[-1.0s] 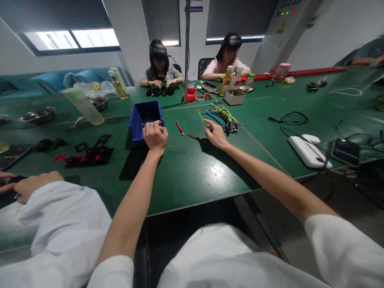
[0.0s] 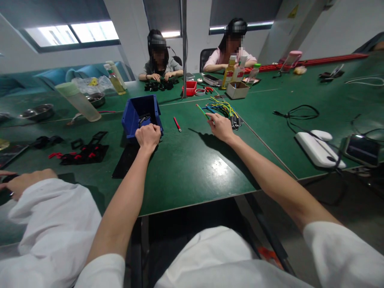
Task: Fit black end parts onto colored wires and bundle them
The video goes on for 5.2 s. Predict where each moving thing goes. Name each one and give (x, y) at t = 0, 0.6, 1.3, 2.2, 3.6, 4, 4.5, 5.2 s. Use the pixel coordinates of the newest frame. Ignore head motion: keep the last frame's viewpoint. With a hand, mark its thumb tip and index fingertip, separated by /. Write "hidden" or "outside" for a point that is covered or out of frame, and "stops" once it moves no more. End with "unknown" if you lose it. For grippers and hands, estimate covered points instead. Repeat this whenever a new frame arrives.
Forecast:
yellow-green wire with black end: (205, 114) (231, 105) (229, 111) hidden hidden hidden hidden hidden
short red wire: (177, 124) (177, 124) (177, 124) (177, 124) (177, 123) (175, 122) (176, 115) (192, 133)
left hand: (155, 126)/(153, 129) (156, 124)/(155, 129) (156, 129)/(156, 129) (151, 122)/(150, 120) (144, 109)/(142, 112) (149, 111)/(146, 118) (148, 114)/(147, 119) (152, 117)/(148, 121)
right hand: (209, 121)/(206, 114) (232, 111)/(232, 106) (232, 115)/(232, 113) (233, 107)/(235, 108) (177, 124)/(183, 126) (175, 123)/(180, 124) (174, 121)/(177, 122) (187, 137)/(194, 121)

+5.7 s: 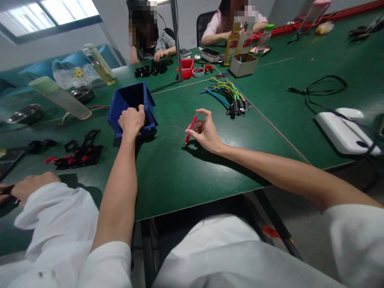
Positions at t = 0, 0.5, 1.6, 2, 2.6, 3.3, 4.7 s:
short red wire: (191, 130) (192, 130) (194, 126) (195, 126) (196, 122) (197, 120) (199, 117)
black end sleeve: (137, 110) (143, 116) (179, 122) (180, 124) stops
left hand: (140, 106)/(138, 114) (145, 109)/(146, 117) (180, 123)/(180, 126) (180, 125)/(183, 126) (180, 126)/(182, 122) stops
right hand: (185, 132)/(195, 114) (186, 134)/(195, 115) (188, 127)/(200, 113) (190, 124)/(201, 112) (191, 122)/(200, 109) (192, 119)/(203, 108) (204, 106)/(211, 107)

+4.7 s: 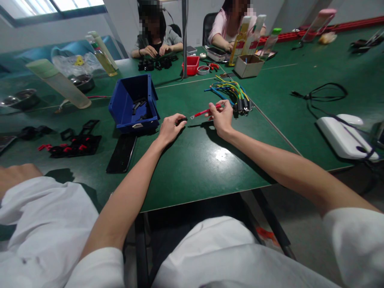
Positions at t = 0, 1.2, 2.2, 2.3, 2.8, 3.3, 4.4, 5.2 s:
right hand: (210, 101)/(216, 103) (204, 105)/(213, 107) (203, 105)/(213, 108) (203, 106)/(212, 108) (200, 109)/(209, 110) (196, 114)/(199, 116) stops

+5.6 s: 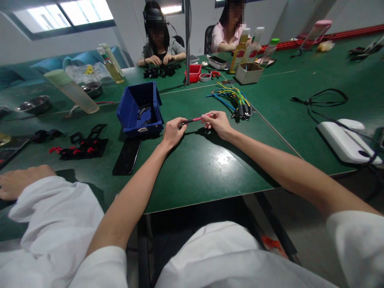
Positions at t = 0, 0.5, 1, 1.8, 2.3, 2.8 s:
short red wire: (202, 118) (201, 118) (201, 119) (208, 113) (225, 89) (244, 98)
black end sleeve: (187, 122) (187, 123) (188, 123) (197, 125) (229, 103) hidden
left hand: (186, 125)/(188, 123) (187, 126)/(188, 124) (190, 126)/(189, 124) (198, 131)/(194, 135) (152, 132)/(147, 131) (139, 150)/(126, 148)
right hand: (201, 116)/(203, 118) (202, 114)/(204, 120) (204, 112)/(206, 120) (199, 118)/(199, 118) (225, 100)/(225, 91) (244, 101)/(245, 101)

